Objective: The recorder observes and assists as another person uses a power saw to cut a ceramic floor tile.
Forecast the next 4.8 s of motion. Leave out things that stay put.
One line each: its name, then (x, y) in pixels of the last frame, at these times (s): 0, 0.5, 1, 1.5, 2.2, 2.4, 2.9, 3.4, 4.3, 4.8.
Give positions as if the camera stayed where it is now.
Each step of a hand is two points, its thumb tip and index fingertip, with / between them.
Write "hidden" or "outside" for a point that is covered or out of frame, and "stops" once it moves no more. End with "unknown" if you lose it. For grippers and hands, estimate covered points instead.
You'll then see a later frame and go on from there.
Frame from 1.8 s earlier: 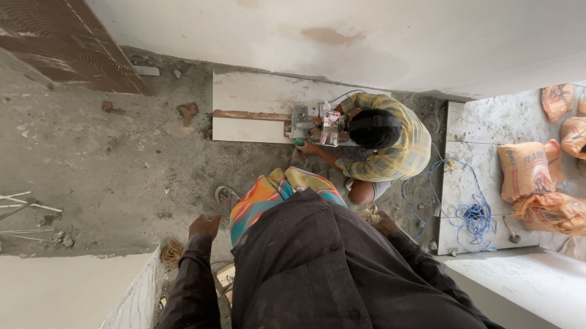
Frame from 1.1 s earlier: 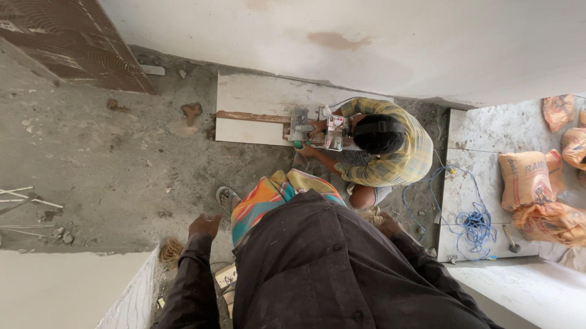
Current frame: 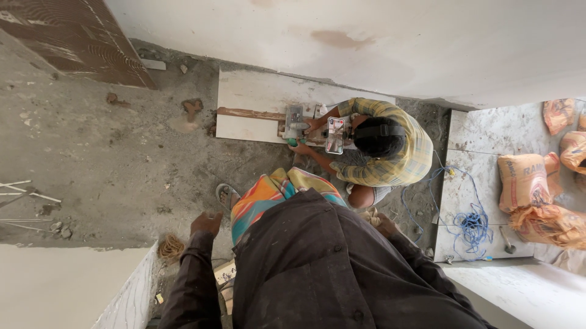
dirty beige rag: (370, 217) (370, 217) (371, 219) (362, 221) (354, 222) (354, 220) (352, 218) stops
left hand: (222, 211)/(213, 216) (222, 212)/(212, 216) (223, 210)/(213, 215) (219, 212)/(210, 217) (217, 210)/(207, 215) (215, 213)/(205, 217) (211, 213)/(201, 217) stops
right hand: (364, 225)/(369, 217) (365, 225)/(374, 217) (366, 229)/(373, 219) (355, 229)/(357, 226) (347, 232)/(354, 224) (344, 229)/(351, 223) (344, 227)/(354, 219) (340, 226)/(347, 220) stops

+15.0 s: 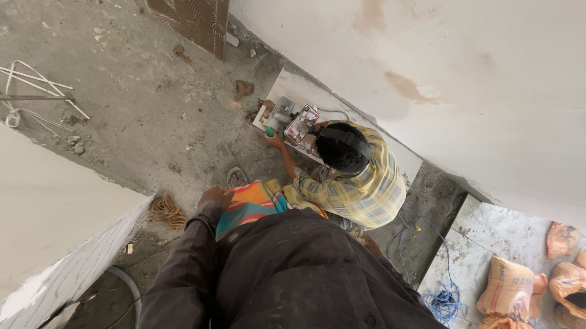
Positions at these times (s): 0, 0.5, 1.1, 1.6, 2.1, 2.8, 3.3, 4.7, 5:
dirty beige rag: (356, 234) (356, 235) (355, 235) (355, 232) (356, 225) (356, 226) (355, 224) (351, 215) (348, 216)
left hand: (233, 192)/(223, 195) (233, 193)/(223, 195) (233, 192)/(223, 193) (232, 192)/(223, 194) (229, 192)/(222, 196) (230, 192)/(221, 194) (229, 190)/(220, 193) (217, 187)/(209, 191) (213, 188)/(206, 192)
right hand: (354, 240)/(359, 234) (353, 240)/(357, 232) (353, 237)/(355, 230) (353, 237)/(357, 230) (352, 231)/(357, 226) (348, 228)/(355, 220) (345, 227)/(353, 218) (346, 221)/(353, 215) (344, 220)/(350, 212)

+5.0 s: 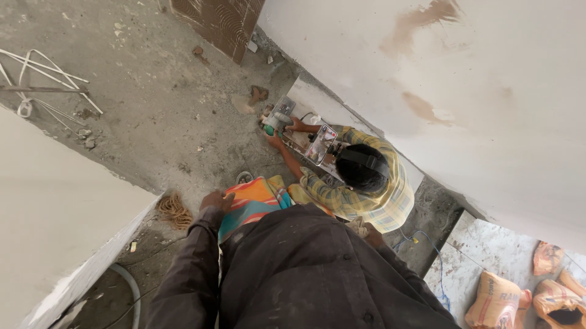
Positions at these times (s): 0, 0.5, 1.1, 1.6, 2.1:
dirty beige rag: (358, 228) (352, 239) (351, 238) (355, 251) (347, 266)
left hand: (233, 194)/(224, 198) (223, 190)/(212, 190) (219, 201)/(206, 202) (232, 194)/(218, 192) (226, 190)/(213, 188)
right hand: (354, 231)/(359, 224) (342, 244)/(348, 240) (342, 246)/(347, 239) (346, 256)/(349, 252) (333, 270)/(337, 262)

